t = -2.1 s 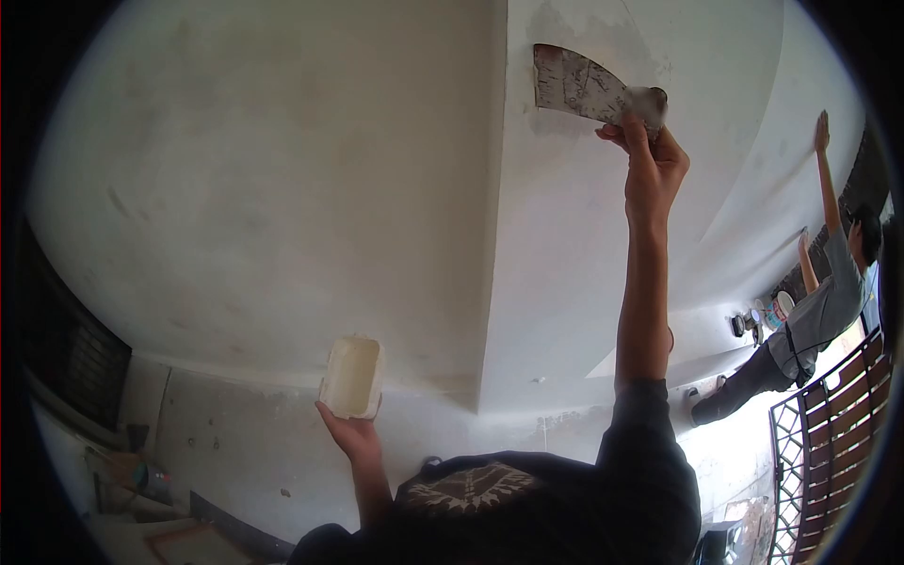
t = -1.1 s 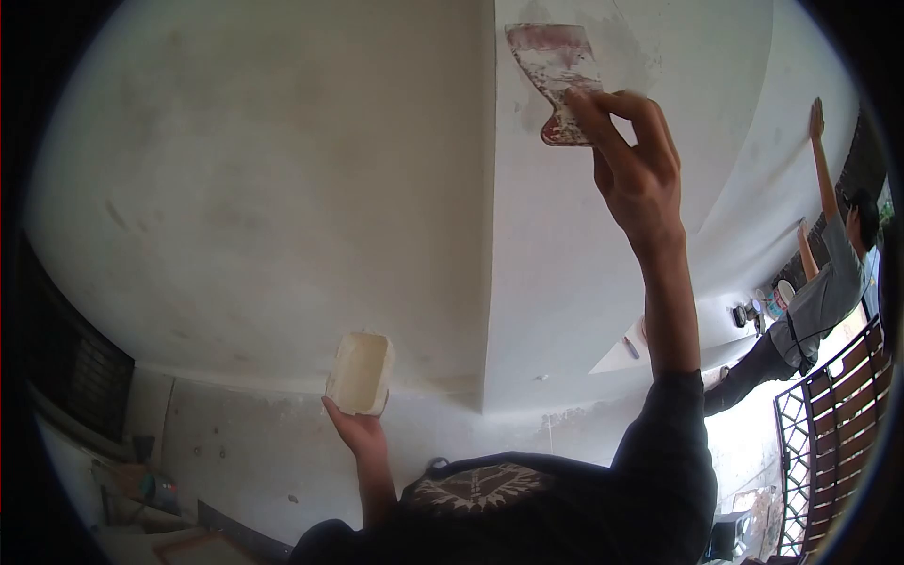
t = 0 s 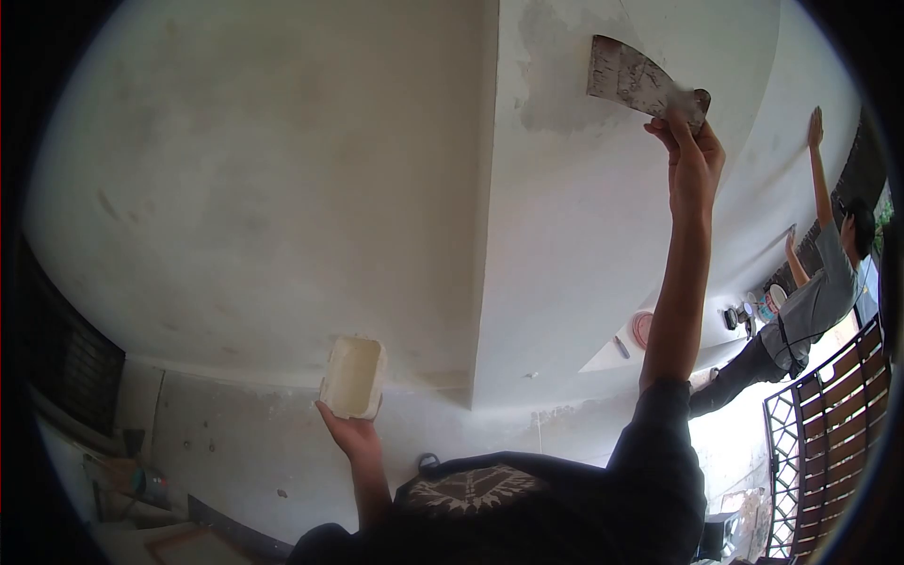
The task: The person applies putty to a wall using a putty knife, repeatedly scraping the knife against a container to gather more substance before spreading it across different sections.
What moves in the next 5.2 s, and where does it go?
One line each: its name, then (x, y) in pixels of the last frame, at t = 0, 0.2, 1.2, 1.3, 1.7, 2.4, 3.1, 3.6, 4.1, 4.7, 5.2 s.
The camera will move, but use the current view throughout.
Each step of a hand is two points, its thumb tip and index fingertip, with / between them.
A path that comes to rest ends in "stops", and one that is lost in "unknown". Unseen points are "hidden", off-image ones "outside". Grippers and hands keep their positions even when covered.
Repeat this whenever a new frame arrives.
worn metal putty knife: (646, 83) (615, 74) (518, 110) (502, 128) (589, 95) (481, 127) (495, 245) (460, 330) (370, 386) (378, 393) (387, 387)
cream plastic putty container: (353, 377) (353, 375) (347, 366) (347, 359) (343, 354) (342, 351) (335, 352) (351, 364) (321, 403) (341, 399) (366, 379)
left hand: (315, 403)/(329, 381) (315, 401)/(327, 379) (306, 382)/(323, 365) (306, 374)/(325, 358) (301, 366)/(322, 352) (300, 362)/(323, 348) (292, 360)/(317, 347) (298, 368)/(323, 356) (277, 405)/(301, 389) (303, 399)/(325, 385) (329, 382)/(348, 369)
right hand: (674, 109)/(666, 106) (644, 99)/(635, 98) (516, 164)/(501, 133) (503, 178)/(487, 148) (595, 134)/(599, 95) (484, 174)/(464, 141) (500, 275)/(500, 250) (487, 357)/(478, 352) (390, 407)/(388, 405) (396, 404)/(401, 404) (406, 394)/(408, 396)

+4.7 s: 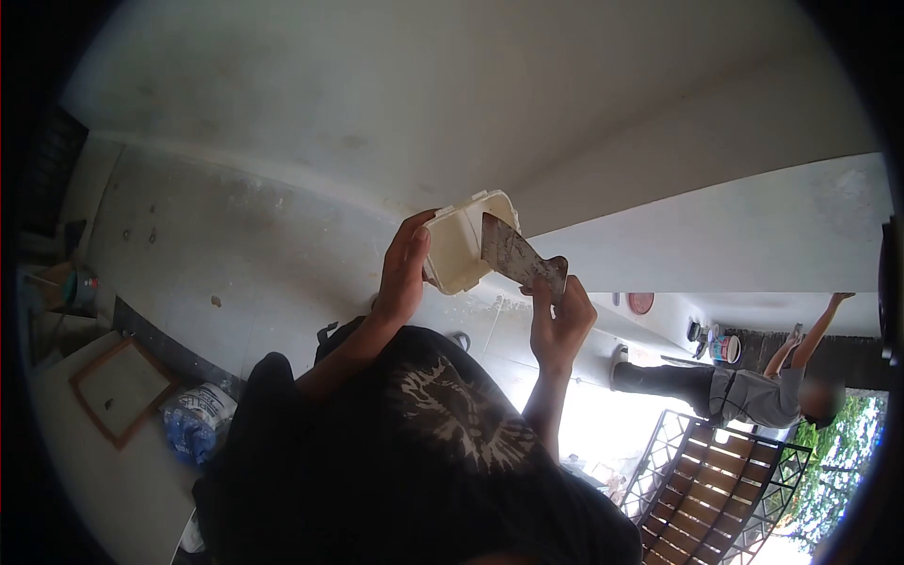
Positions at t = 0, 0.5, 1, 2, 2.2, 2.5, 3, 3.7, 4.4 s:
worn metal putty knife: (518, 257) (528, 255) (529, 248) (496, 253) (539, 253) (678, 291) (723, 286) (717, 236) (708, 237)
cream plastic putty container: (466, 243) (497, 231) (476, 236) (455, 233) (461, 242) (465, 242) (458, 252) (471, 308) hidden
left hand: (419, 227)/(439, 214) (458, 217)/(469, 206) (433, 220)/(452, 211) (402, 224)/(421, 209) (406, 230)/(430, 219) (414, 231)/(438, 219) (413, 257)/(431, 234) (437, 339)/(444, 305) unknown
right hand: (541, 281)/(537, 279) (551, 274)/(544, 273) (552, 276)/(538, 268) (523, 286)/(510, 275) (559, 296)/(549, 283) (659, 336)/(659, 326) (708, 302)/(718, 295) (709, 255)/(721, 258) (690, 259)/(716, 263)

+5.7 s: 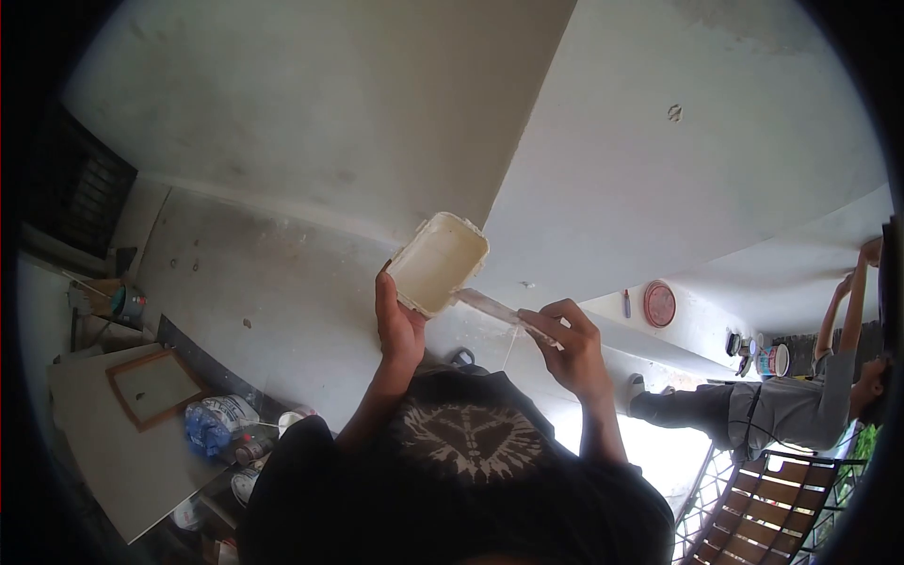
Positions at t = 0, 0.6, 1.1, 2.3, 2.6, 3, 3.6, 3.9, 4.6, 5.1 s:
worn metal putty knife: (506, 315) (535, 275) (510, 293) (607, 246) (661, 186) (671, 160) (662, 186) (676, 185) (660, 177) (673, 193)
cream plastic putty container: (438, 264) (450, 268) (458, 270) (458, 273) (445, 268) (434, 271) (433, 265) stops
left hand: (380, 276)/(401, 253) (393, 277)/(417, 256) (407, 275)/(427, 260) (408, 272)/(433, 259) (392, 270)/(418, 256) (386, 274)/(409, 260) (385, 272)/(407, 257) stops
right hand: (536, 335)/(526, 316) (551, 301)/(547, 307) (532, 313)/(532, 318) (594, 294)/(610, 267) (639, 229)/(660, 211) (647, 196)/(667, 181) (646, 225)/(658, 204) (656, 218)/(670, 202) (641, 208)/(651, 193) (653, 225)/(665, 212)

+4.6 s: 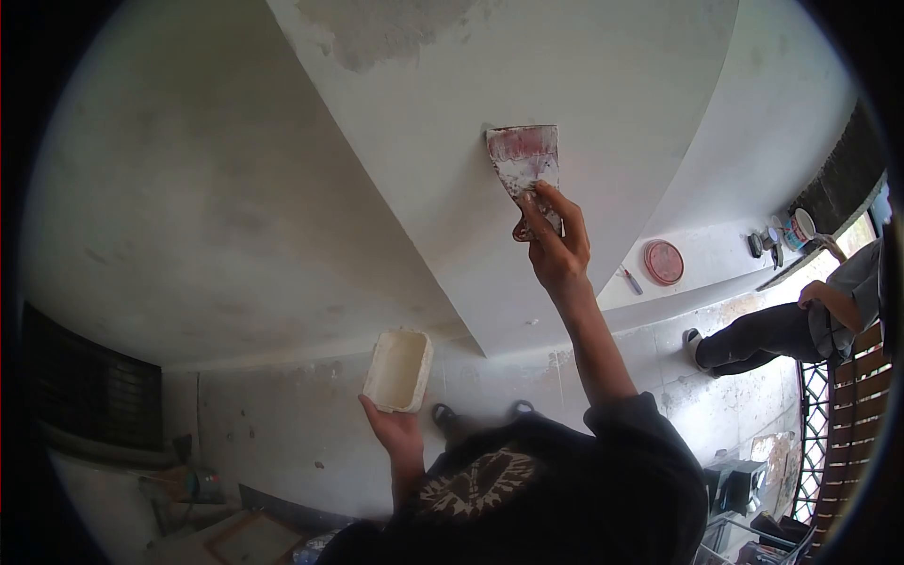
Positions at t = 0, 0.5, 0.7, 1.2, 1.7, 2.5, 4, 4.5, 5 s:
worn metal putty knife: (528, 172) (541, 184) (531, 182) (525, 205) (570, 212) (657, 171) (695, 159) (696, 58) (731, 34)
right hand: (534, 216)/(525, 198) (547, 229)/(540, 212) (543, 228)/(530, 208) (534, 242)/(526, 226) (617, 228)/(593, 208) (628, 204)/(646, 176) (677, 206)/(701, 173) (695, 111)/(697, 70) (738, 86)/(748, 56)

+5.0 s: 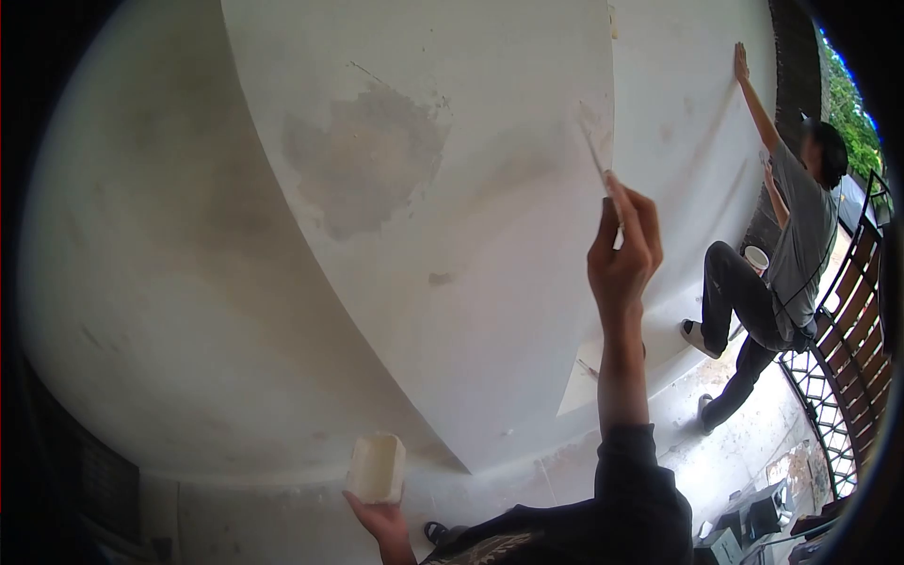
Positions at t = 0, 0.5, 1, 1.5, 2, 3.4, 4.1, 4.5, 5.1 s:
worn metal putty knife: (597, 158) (555, 177) (395, 435) (395, 459) (404, 469) (623, 95) (538, 114) (607, 84) (607, 150)
cream plastic putty container: (376, 469) (377, 465) (372, 471) (373, 480) (376, 481) (366, 452) (359, 481) (357, 469) (359, 503)
left hand: (341, 493)/(355, 473) (341, 491)/(354, 470) (346, 495)/(349, 477) (355, 495)/(357, 480) (356, 494)/(361, 479) (328, 476)/(341, 458) (322, 505)/(335, 486) (321, 494)/(334, 474) (325, 530)/(336, 507)
right hand: (610, 199)/(611, 173) (574, 211)/(567, 182) (415, 426)/(414, 431) (402, 450)/(408, 449) (417, 455)/(420, 465) (635, 120)/(634, 105) (554, 160)/(546, 136) (631, 121)/(629, 101) (635, 205)/(625, 182)

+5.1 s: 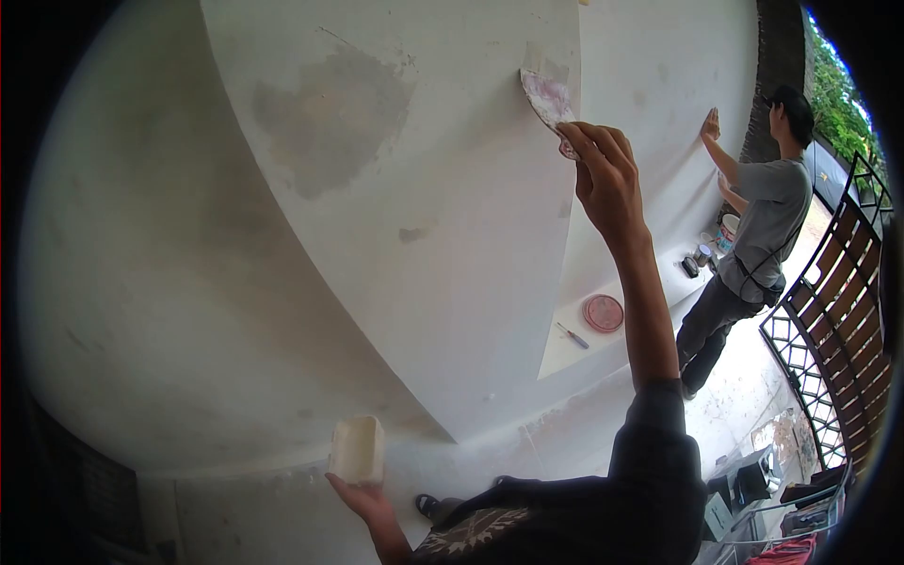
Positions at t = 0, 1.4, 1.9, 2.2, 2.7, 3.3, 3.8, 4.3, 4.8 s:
worn metal putty knife: (551, 106) (571, 117) (560, 87) (633, 80) (611, 78) (559, 125) (648, 98) (623, 134) (613, 124)
cream plastic putty container: (356, 449) (360, 451) (355, 455) (348, 456) (346, 459) (347, 459) (349, 460) (339, 465) (348, 461)
left hand: (324, 476)/(334, 457) (329, 479)/(338, 459) (324, 484)/(333, 463) (318, 487)/(326, 465) (315, 490)/(324, 467) (316, 491)/(325, 469) (319, 491)/(327, 469) (310, 498)/(318, 477) (319, 492)/(328, 471)
right hand: (577, 146)/(565, 127) (596, 147)/(591, 129) (590, 110)/(588, 96) (654, 95)/(651, 105) (628, 92)/(622, 100) (561, 172)/(551, 142) (668, 120)/(656, 125) (644, 166)/(636, 158) (635, 153)/(627, 147)

